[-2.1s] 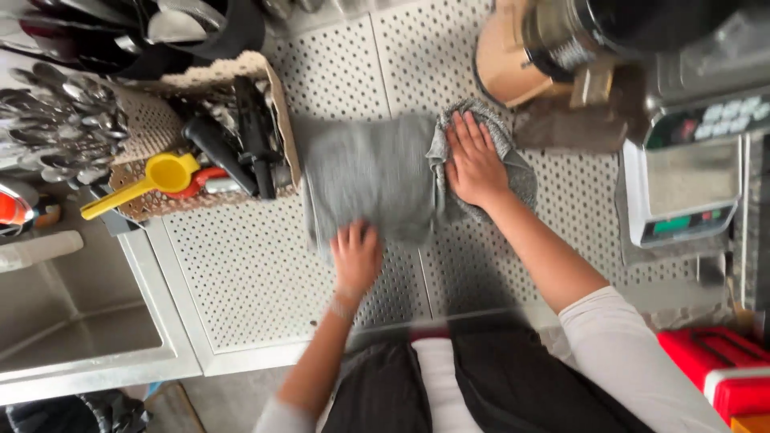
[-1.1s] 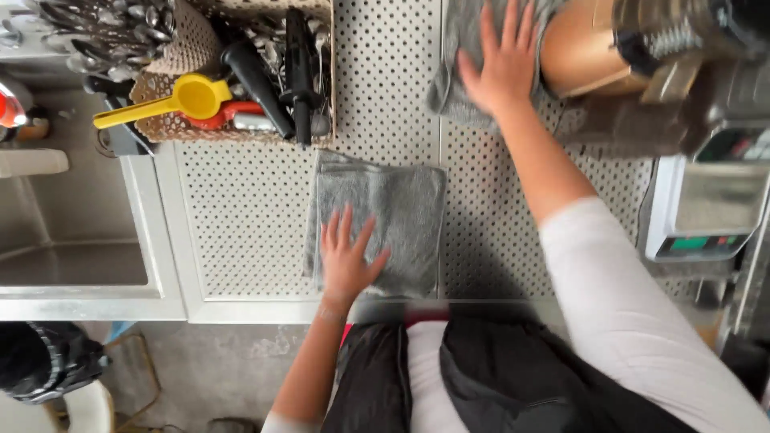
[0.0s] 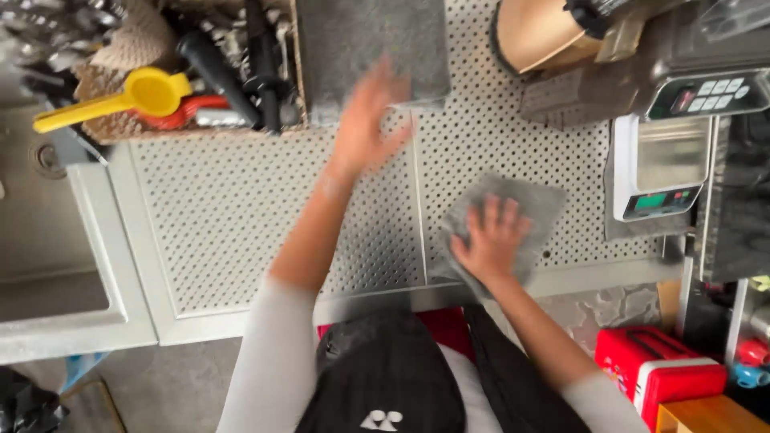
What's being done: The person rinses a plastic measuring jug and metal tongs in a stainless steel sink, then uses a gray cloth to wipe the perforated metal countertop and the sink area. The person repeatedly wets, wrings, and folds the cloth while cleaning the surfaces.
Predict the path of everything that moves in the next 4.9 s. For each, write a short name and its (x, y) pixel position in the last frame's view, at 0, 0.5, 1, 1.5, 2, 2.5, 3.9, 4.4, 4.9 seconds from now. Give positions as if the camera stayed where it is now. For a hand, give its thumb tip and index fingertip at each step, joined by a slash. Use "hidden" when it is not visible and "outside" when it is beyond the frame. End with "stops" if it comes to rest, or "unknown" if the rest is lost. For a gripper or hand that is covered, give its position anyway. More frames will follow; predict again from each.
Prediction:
gray wiping cloth: (503, 229) (187, 206) (289, 287) (590, 274) (568, 266) (579, 188) outside outside outside
left hand: (416, 121)/(411, 85) (92, 421)/(109, 408) (113, 337)/(119, 334) (197, 289)/(197, 287) (279, 268)/(275, 270) (264, 317)/(266, 321) outside outside outside
right hand: (453, 233)/(472, 199) (140, 237)/(135, 194) (279, 313)/(279, 278) (591, 264)/(630, 267) (544, 254)/(571, 237) (564, 168)/(600, 145) outside outside outside

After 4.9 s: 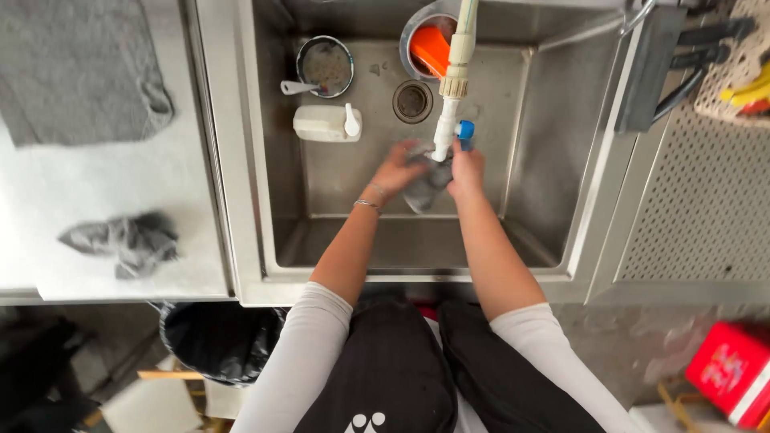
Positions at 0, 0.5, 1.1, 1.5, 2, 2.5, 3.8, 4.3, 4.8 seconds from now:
gray wiping cloth: (427, 178) (442, 175) (416, 130) (423, 145) (416, 137) (419, 137) (435, 209) (462, 212) (510, 201)
left hand: (431, 168)/(419, 144) (449, 144)/(447, 141) (409, 119)/(415, 130) (410, 133)/(405, 119) (406, 110)/(420, 139) (406, 127)/(414, 146) (422, 213)/(428, 190) (430, 232)/(439, 192) (505, 213)/(501, 213)
right hand: (454, 135)/(456, 139) (437, 139)/(440, 140) (403, 146)/(403, 147) (426, 156)/(422, 159) (409, 156)/(419, 134) (425, 149)/(424, 153) (435, 234)/(463, 185) (468, 213)/(478, 204) (525, 206)/(530, 182)

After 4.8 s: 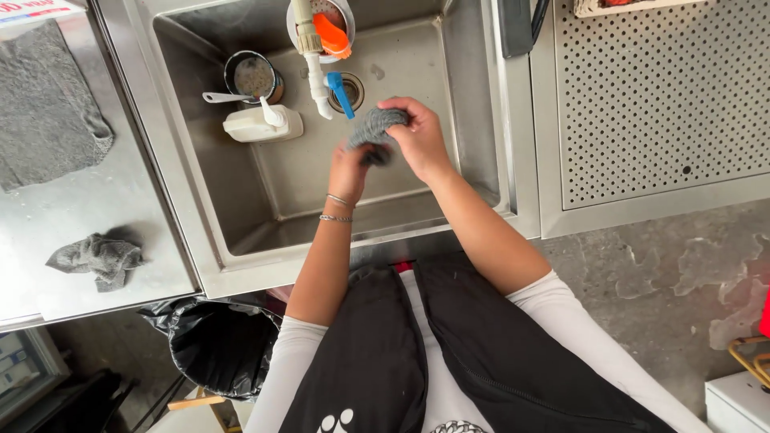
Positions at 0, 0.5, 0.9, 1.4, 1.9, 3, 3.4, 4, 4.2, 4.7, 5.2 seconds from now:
gray wiping cloth: (377, 129) (384, 144) (412, 123) (388, 142) (400, 111) (405, 140) (396, 188) outside outside outside outside
left hand: (381, 142)/(377, 143) (355, 135)/(372, 129) (377, 160)/(396, 126) (391, 132)/(385, 136) (380, 128)/(386, 129) (366, 187)/(352, 155) (397, 183)/(387, 167) outside outside outside outside
right hand: (390, 129)/(382, 104) (365, 183)/(375, 114) (401, 150)/(408, 143) (380, 168)/(398, 165) (414, 107)/(419, 113) (411, 154)/(423, 138) (395, 206)/(414, 177) outside outside outside outside

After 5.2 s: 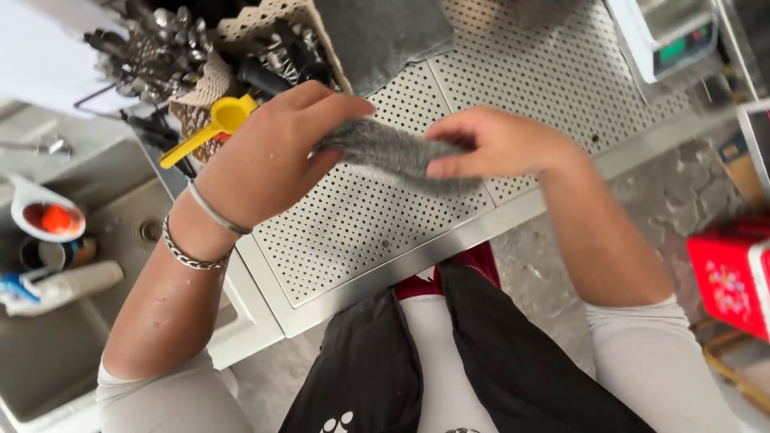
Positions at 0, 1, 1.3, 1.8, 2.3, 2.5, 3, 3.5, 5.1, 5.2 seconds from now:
gray wiping cloth: (395, 152) (422, 154) (392, 165) (371, 175) (361, 175) (356, 175) (363, 179) (359, 167) hidden hidden
left hand: (342, 149)/(367, 113) (362, 194)/(368, 194) (407, 218)/(405, 207) (375, 179)/(373, 166) (361, 158)/(346, 136) (360, 158)/(342, 138) (280, 172)/(315, 139) (279, 206)/(311, 182) outside outside
right hand: (432, 176)/(417, 161) (486, 152)/(470, 155) (425, 200)/(418, 198) (397, 146)/(391, 139) (366, 164)/(357, 142) (365, 157)/(362, 143) (422, 117)/(390, 113) (336, 166)/(342, 129) unknown

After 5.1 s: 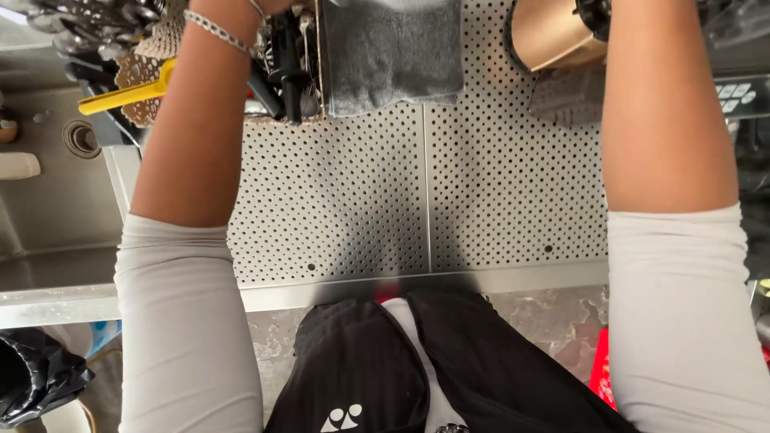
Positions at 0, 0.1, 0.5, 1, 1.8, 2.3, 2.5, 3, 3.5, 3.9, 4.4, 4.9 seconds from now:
gray wiping cloth: hidden hidden (396, 33) (396, 51) (399, 46) (405, 45) (417, 35) (417, 35) (417, 35) hidden hidden hidden
left hand: (330, 18)/(318, 8) (321, 10)/(316, 8) (329, 100)/(333, 98) (329, 110)/(334, 96) (362, 85)/(365, 90) (381, 6)/outside (380, 51)/(371, 12) (251, 305)/(251, 297) outside outside outside outside

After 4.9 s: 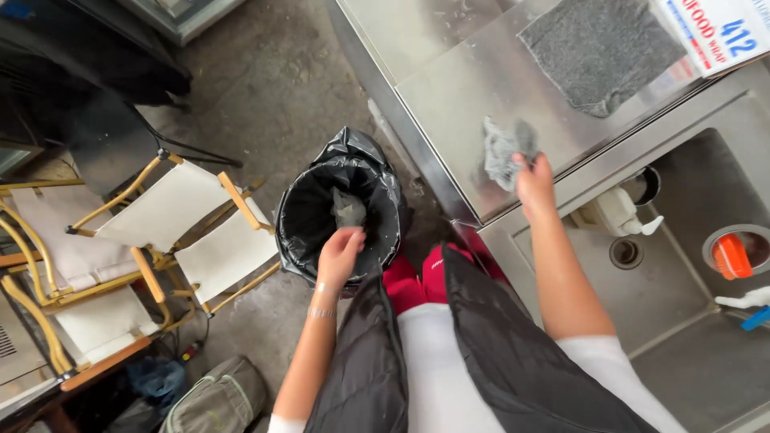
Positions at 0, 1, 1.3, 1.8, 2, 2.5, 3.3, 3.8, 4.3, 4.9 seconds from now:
small light gray rag: (508, 152) (531, 85) (515, 65) (495, 44) (508, 100) (542, 146) (579, 145) (609, 79) (630, 26) (638, 21)
dark gray square cloth: (602, 51) (602, 51) (602, 51) (602, 51) (602, 51) (577, 78) (569, 309) (569, 309) (569, 309) hidden
left hand: (358, 234)/(361, 230) (488, 73)/(487, 66) (464, 29)/(476, 29) (477, 66)/(500, 67) (479, 99)/(472, 111) (587, 65)/(606, 41) (688, 130)/(664, 147) (535, 77)/(524, 65) (602, 39)/(638, 20) outside
right hand: (518, 155)/(523, 153) (566, 103)/(570, 89) (556, 118)/(568, 105) (517, 19)/(525, 11) (557, 82)/(567, 80) (567, 157)/(568, 153) (603, 145)/(604, 136) (680, 73)/(691, 65) (643, 32)/(655, 0) (687, 120)/(686, 108)

